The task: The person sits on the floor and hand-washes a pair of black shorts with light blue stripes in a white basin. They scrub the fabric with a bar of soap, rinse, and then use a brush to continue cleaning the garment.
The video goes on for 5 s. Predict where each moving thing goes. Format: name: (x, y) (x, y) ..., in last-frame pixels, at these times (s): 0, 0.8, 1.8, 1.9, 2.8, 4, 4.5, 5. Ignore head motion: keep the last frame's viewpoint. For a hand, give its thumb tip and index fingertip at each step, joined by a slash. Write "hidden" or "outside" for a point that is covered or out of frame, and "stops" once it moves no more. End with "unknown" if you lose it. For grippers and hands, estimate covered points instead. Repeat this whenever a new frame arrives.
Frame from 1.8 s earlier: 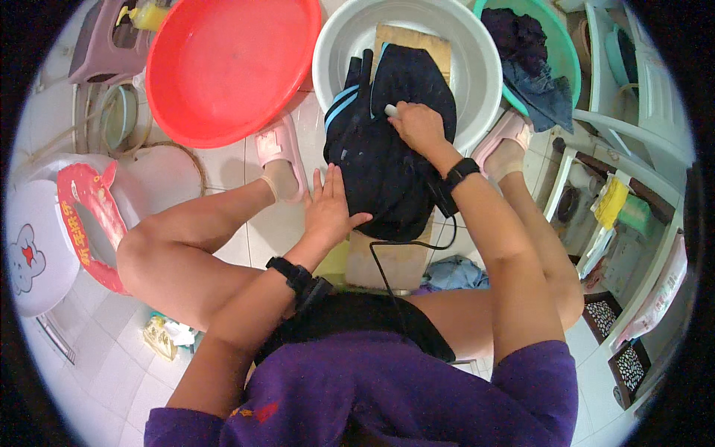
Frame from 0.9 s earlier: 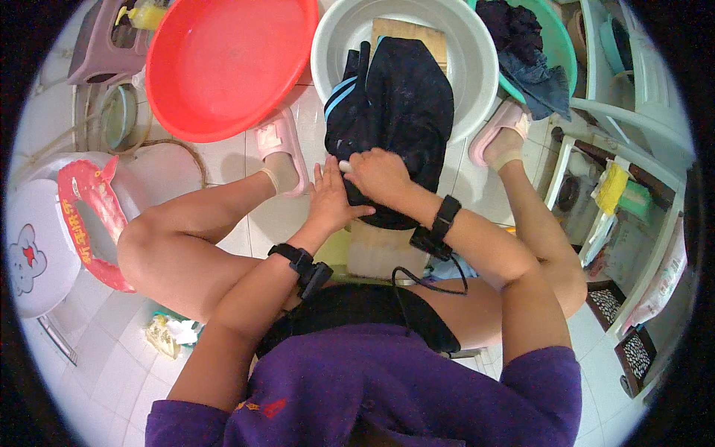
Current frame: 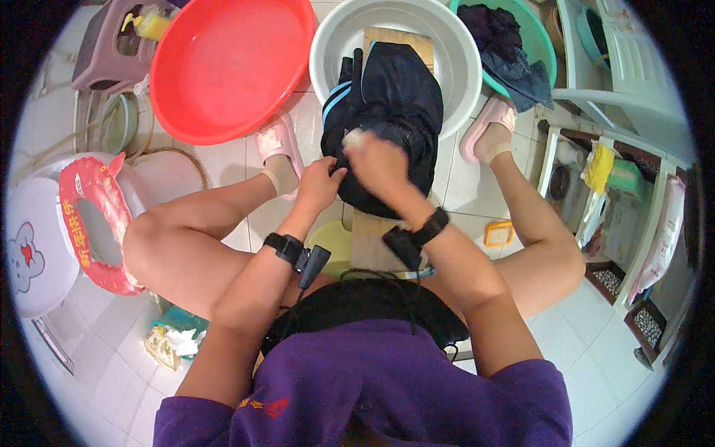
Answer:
black shorts with light blue stripes: (385, 121) (389, 129) (383, 142) (379, 141) (386, 137) hidden (383, 139) (386, 134)
white bar of soap: (354, 140) (450, 119) (398, 99) (389, 130) (417, 92) (388, 69) (421, 92) (451, 116)
left hand: (339, 172)/(333, 163) (342, 161)/(338, 142) (373, 212)/(377, 207) (373, 212)/(379, 206) (369, 200)/(378, 196) unknown
right hand: (359, 149)/(372, 147) (441, 119)/(447, 124) (386, 115)/(402, 104) (380, 142)/(396, 124) (407, 98)/(416, 86) (380, 81)/(387, 75) (385, 61)/(395, 55) (434, 119)/(441, 107)

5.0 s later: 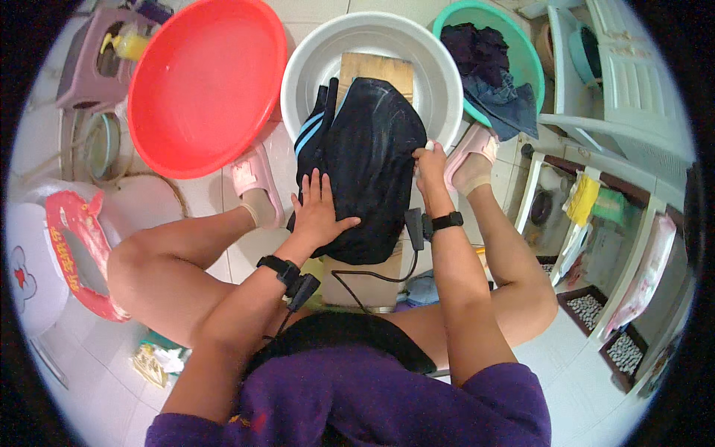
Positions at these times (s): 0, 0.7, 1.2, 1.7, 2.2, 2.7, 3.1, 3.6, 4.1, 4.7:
black shorts with light blue stripes: (361, 168) (353, 203) (363, 210) (395, 172) (352, 137) (355, 133) (368, 171) (341, 176) (341, 168) (335, 165)
white bar of soap: (429, 146) (380, 153) (405, 138) (491, 141) (380, 176) (373, 182) (389, 163) (407, 144) (392, 129) hidden
left hand: (354, 218)/(324, 174) (357, 155)/(373, 158) (378, 159)/(388, 171) (399, 152)/(374, 90) (358, 123)/(370, 121) (364, 130)/(369, 128) (369, 136)/(387, 135) (376, 168)/(383, 159) (361, 149)/(377, 157) (358, 154)/(378, 155)
right hand: (411, 151)/(420, 137) (359, 147)/(374, 133) (385, 134)/(376, 131) (454, 119)/(439, 97) (348, 168)/(395, 130) (349, 165)/(373, 142) (430, 111)/(422, 109) (386, 136)/(395, 139) (367, 132)/(392, 126) (332, 182)/(357, 160)

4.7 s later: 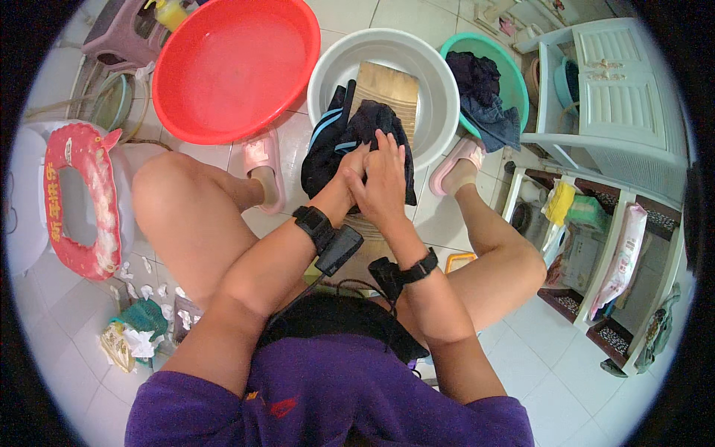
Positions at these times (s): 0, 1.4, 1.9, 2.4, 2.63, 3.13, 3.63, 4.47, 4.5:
black shorts with light blue stripes: (352, 145) (368, 166) (360, 163) (359, 161) (368, 165) (359, 154) (365, 153) (364, 161) (366, 161)
white bar of soap: hidden (443, 123) (373, 168) (398, 150) (408, 142) (387, 166) (392, 155) (400, 137) (403, 135)
left hand: (371, 141)/(387, 145) (367, 147)/(384, 156) (372, 152)/(385, 162) (375, 151)/(384, 161) (373, 145)/(385, 156) (356, 136)/(370, 140) (387, 165)/(380, 149) (376, 154)/(377, 154) (379, 157)/(380, 156)
right hand: (352, 155)/(375, 140) (416, 119)/(419, 117) (368, 145)/(382, 157) (376, 147)/(392, 161) (412, 124)/(417, 144) (399, 136)/(402, 145) (424, 130)/(403, 128) (378, 135)/(383, 141) (384, 133)/(383, 138)

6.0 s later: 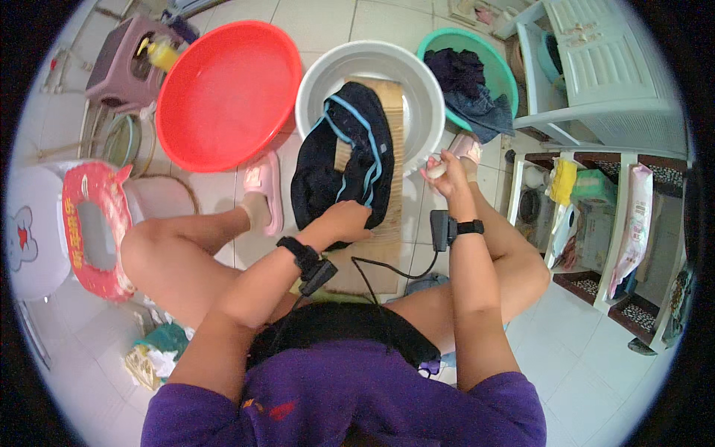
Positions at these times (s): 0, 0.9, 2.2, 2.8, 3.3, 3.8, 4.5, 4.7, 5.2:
black shorts with light blue stripes: (344, 165) (357, 158) (359, 176) (359, 176) (359, 176) (359, 176) (346, 159) stops
white bar of soap: (437, 170) (451, 93) stops
white scrub brush with black bristles: hidden hidden (457, 327) (502, 342) (577, 282) (520, 148) (359, 101) (365, 139) (371, 96)
dark navy garment: hidden (509, 333) (496, 338) (489, 332) stops
left hand: (367, 230)/(361, 216) (395, 185)/(394, 160) (484, 354)/(490, 345) (539, 340)/(538, 335) (537, 194)/(540, 192) (385, 89)/(393, 91) (359, 225)/(355, 188) (360, 226)/(353, 190) unknown
right hand: (439, 151)/(436, 153) (560, 172)/(558, 169) (454, 327)/(456, 337) (497, 334)/(502, 340) (581, 278)/(587, 261) (515, 145)/(519, 126) (360, 120)/(355, 100) (373, 160)/(360, 135) (371, 118)/(368, 98)

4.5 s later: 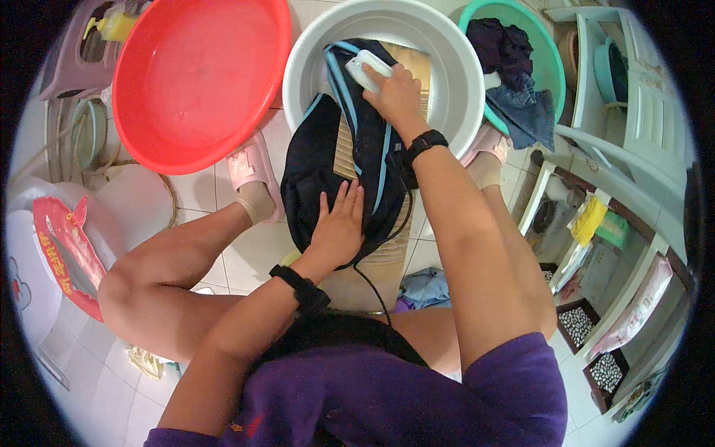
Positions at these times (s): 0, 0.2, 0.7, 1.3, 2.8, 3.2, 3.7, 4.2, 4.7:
black shorts with light blue stripes: (349, 151) (350, 156) (350, 158) (350, 159) (374, 198) (360, 193) (367, 194) (371, 160) (370, 172)
white scrub brush with black bristles: (371, 72) (375, 127) (388, 66) (399, 101) (458, 174) (429, 175) (437, 124) (360, 183) (368, 162)
right hand: (370, 97)/(366, 70) (383, 154)/(369, 123) (384, 94)/(384, 68) (395, 131)/(397, 101) (448, 178)/(435, 154) (424, 165)/(415, 159) (422, 120)/(421, 119) (369, 202)/(371, 162) (376, 181)/(379, 144)

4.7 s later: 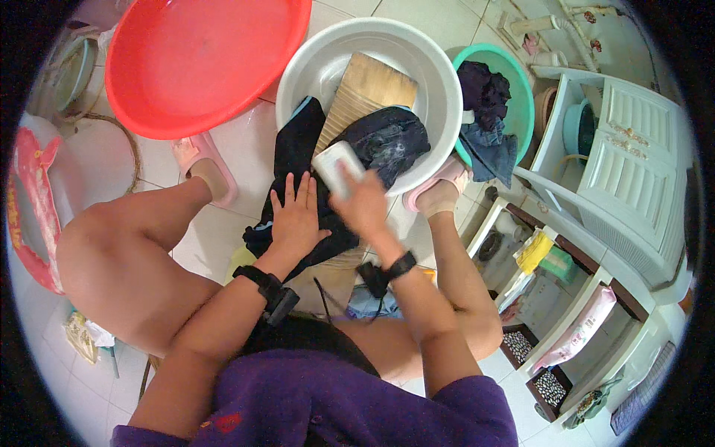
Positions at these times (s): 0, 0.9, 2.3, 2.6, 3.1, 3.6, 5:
black shorts with light blue stripes: (341, 179) (339, 181) (336, 188) (338, 178) (342, 171) (340, 167) (324, 158)
white scrub brush with black bristles: (340, 169) (411, 115) (407, 137) (341, 193) (434, 157) (397, 216) (391, 106)
left hand: (324, 234)/(311, 180) (324, 231)/(309, 178) (321, 213)/(310, 175) (317, 215)/(310, 178) (344, 236)/(338, 187) (308, 186)/(314, 172) (310, 241)/(314, 190)
right hand: (343, 189)/(353, 154) (390, 130)/(412, 110) (380, 158)/(402, 133) (328, 217)/(342, 179) (430, 153)/(439, 145) (412, 213)/(393, 204) (378, 122)/(398, 103)

